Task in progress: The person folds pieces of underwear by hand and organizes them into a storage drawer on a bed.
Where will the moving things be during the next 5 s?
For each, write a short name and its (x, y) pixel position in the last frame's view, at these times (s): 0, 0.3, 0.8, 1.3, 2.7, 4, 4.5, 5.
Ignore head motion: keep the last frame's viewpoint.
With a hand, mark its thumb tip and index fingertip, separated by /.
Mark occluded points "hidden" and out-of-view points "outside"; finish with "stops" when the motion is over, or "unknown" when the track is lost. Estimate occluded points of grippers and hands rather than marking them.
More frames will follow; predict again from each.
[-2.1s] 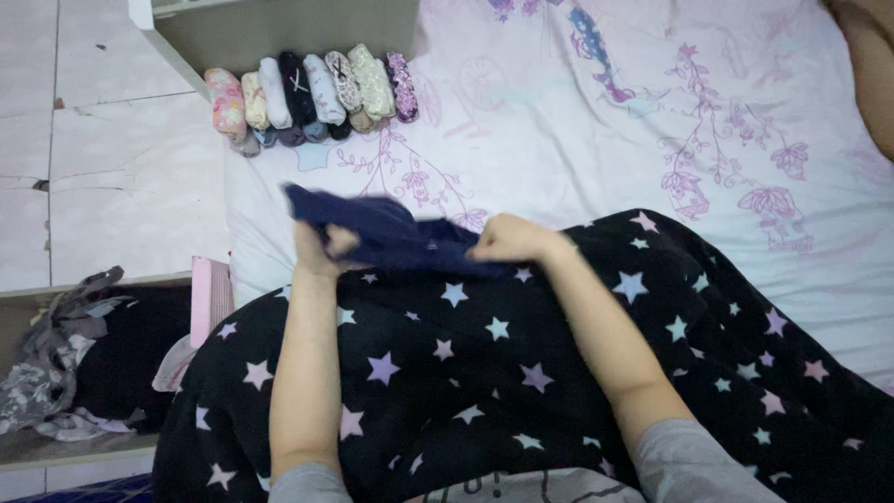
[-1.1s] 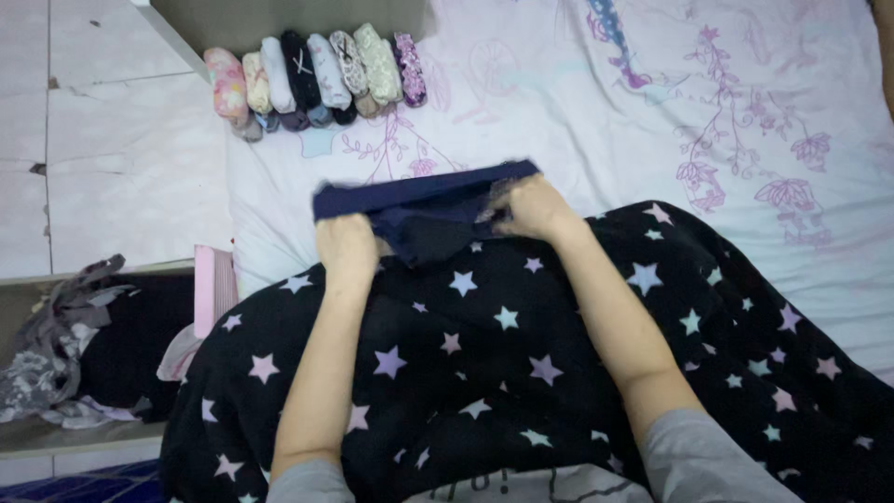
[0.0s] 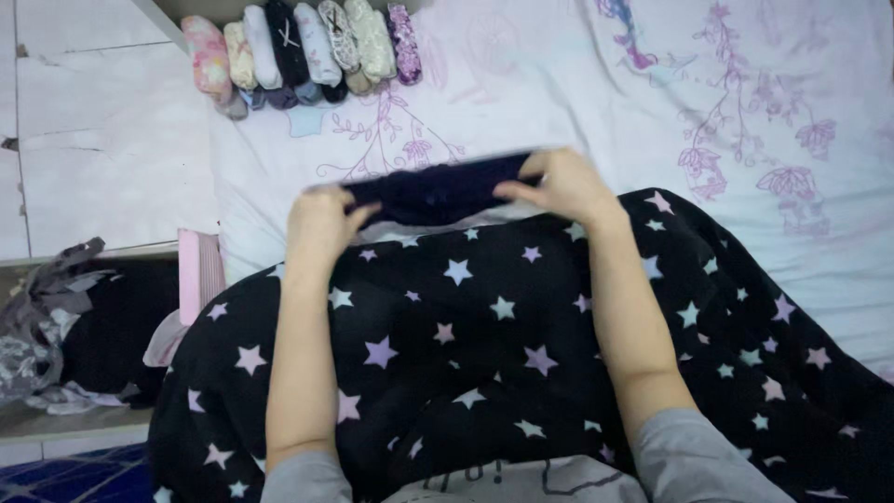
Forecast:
navy blue lace-trimmed panties: (436, 193) (447, 195) (443, 195) (442, 198) (454, 214) (438, 205) (438, 201) (442, 215)
left hand: (375, 210)/(348, 215) (333, 193)/(304, 185) (343, 175)/(330, 165) (361, 170)/(339, 160) (346, 208)/(343, 187) (321, 193)/(310, 186) (320, 186)/(299, 181) (327, 216)/(321, 184)
right hand: (503, 197)/(530, 193) (558, 159)/(582, 149) (554, 142)/(553, 140) (536, 136)/(545, 115) (560, 157)/(546, 143) (548, 161)/(550, 149) (549, 161)/(561, 150) (544, 167)/(538, 144)

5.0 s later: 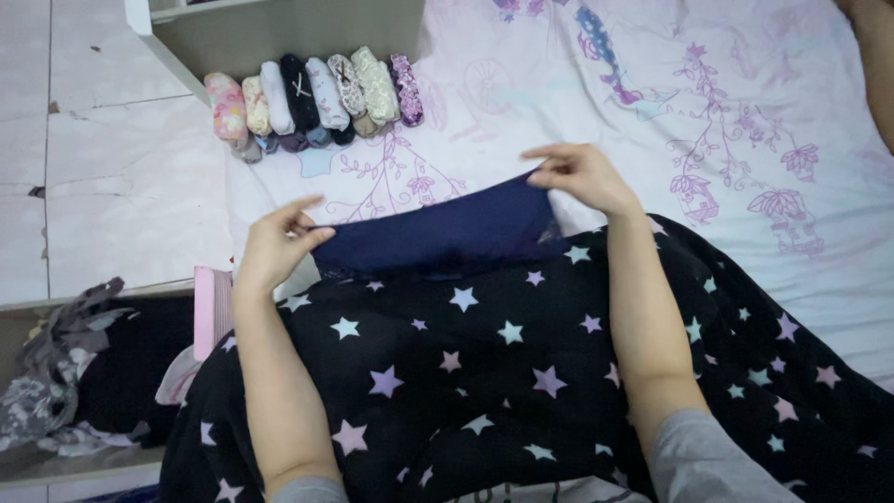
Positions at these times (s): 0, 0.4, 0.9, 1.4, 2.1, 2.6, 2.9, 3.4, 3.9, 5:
navy blue lace-trimmed panties: (440, 233) (402, 127) (415, 183) (422, 192) (426, 191) (429, 195) (431, 202) (432, 200) (428, 187) (425, 182)
left hand: (329, 239)/(323, 209) (290, 119)/(283, 115) (348, 257)/(350, 247) (401, 260)/(376, 247) (448, 196)/(439, 175) (456, 203)/(448, 175) (418, 163)/(408, 135) (420, 164)/(409, 131) (433, 240)/(431, 228) (391, 243)/(387, 235)
right hand: (536, 185)/(529, 163) (499, 43)/(496, 30) (512, 215)/(504, 211) (505, 229)/(503, 218) (442, 143)/(449, 135) (430, 134)/(432, 112) (419, 156)/(418, 128) (426, 159)/(428, 125) (472, 186)/(474, 180) (486, 216)/(485, 207)

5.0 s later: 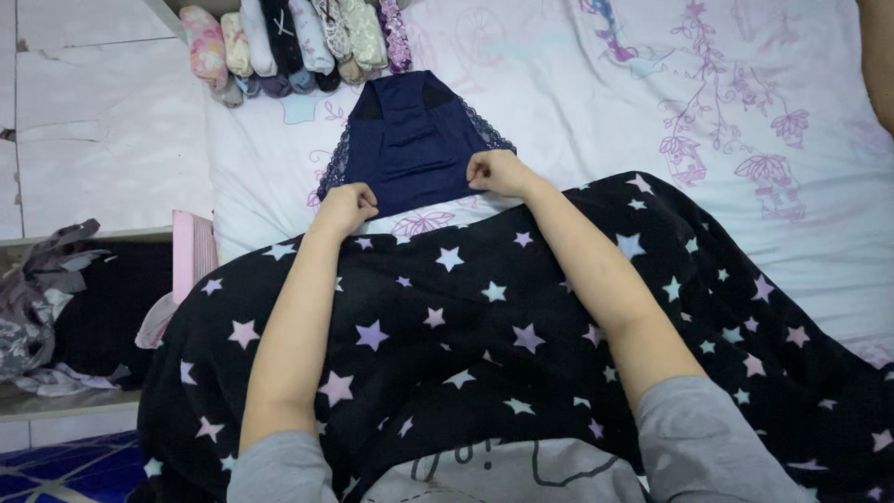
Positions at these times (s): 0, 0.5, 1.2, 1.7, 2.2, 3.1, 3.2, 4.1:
left hand: (374, 212)/(371, 203) (369, 209)/(364, 198) (363, 204)/(363, 201) (351, 194)/(321, 183) (431, 171)/(422, 173) (429, 170)/(417, 176) (421, 170)/(411, 177) (402, 198)/(403, 189)
right hand: (474, 188)/(473, 178) (476, 186)/(477, 183) (480, 178)/(479, 177) (476, 165)/(483, 161) (477, 164)/(477, 152) (438, 172)/(448, 172) (433, 175)/(444, 177) (443, 191)/(436, 175)

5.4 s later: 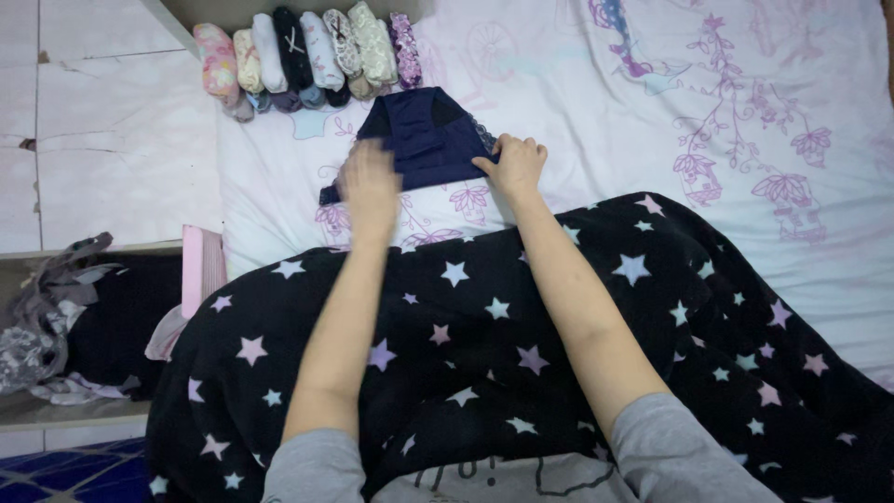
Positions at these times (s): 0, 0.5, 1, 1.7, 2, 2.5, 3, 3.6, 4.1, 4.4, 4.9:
left hand: (399, 178)/(383, 149) (441, 199)/(433, 165) (442, 203)/(434, 165) (412, 194)/(411, 184) (402, 206)/(400, 195) (393, 189)/(367, 187) (435, 211)/(426, 169) (440, 220)/(429, 177) (397, 208)/(372, 171) (386, 200)/(386, 159) (402, 181)/(393, 174)
right hand: (475, 162)/(498, 154) (432, 193)/(444, 153) (443, 199)/(448, 159) (445, 187)/(442, 170) (457, 189)/(452, 181) (468, 167)/(488, 154) (440, 187)/(449, 144) (479, 164)/(511, 134) (449, 192)/(444, 179) (449, 193)/(442, 180) (450, 169)/(451, 162)

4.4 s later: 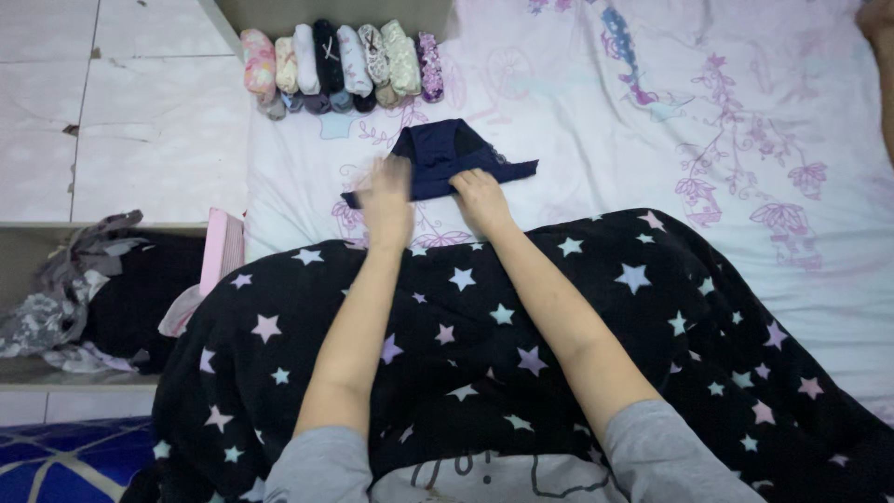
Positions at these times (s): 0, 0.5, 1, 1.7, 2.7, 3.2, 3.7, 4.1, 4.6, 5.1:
navy blue lace-trimmed panties: (437, 163) (436, 161) (437, 160) (434, 159) (433, 153) stops
left hand: (397, 200)/(400, 161) (413, 182)/(405, 176) (427, 184)/(422, 156) (441, 202)/(431, 162) (420, 185)/(424, 170) (413, 157)/(393, 156) (442, 182)/(441, 155) (435, 184)/(435, 151) (423, 181)/(411, 145) (434, 170)/(436, 147)
right hand: (457, 196)/(452, 183) (460, 174)/(461, 168) (461, 172)/(467, 149) (489, 154)/(521, 128) (448, 183)/(440, 164) (452, 156)/(465, 145) (450, 152)/(475, 130) (456, 169)/(473, 136) (437, 181)/(435, 147) (444, 183)/(440, 151)

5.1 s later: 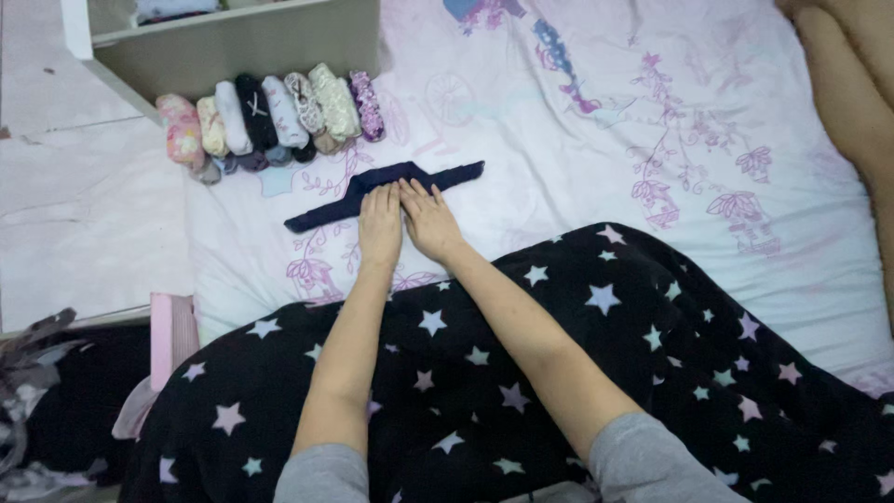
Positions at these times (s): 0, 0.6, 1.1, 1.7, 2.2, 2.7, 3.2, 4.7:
navy blue lace-trimmed panties: (386, 187) (404, 250) (416, 265) (417, 272) (415, 276) (419, 280) (410, 255) (409, 235)
left hand: (396, 207)/(394, 184) (394, 231)/(387, 202) (411, 254)/(414, 229) (415, 249)/(419, 235) (409, 245)/(416, 235) (422, 263)/(408, 236) (402, 245)/(405, 235) (410, 251)/(396, 209)
right hand: (408, 218)/(399, 187) (456, 181)/(441, 181) (424, 234)/(420, 223) (430, 226)/(425, 201) (434, 235)/(407, 220) (421, 232)/(419, 225) (436, 212)/(426, 198) (408, 245)/(410, 224)

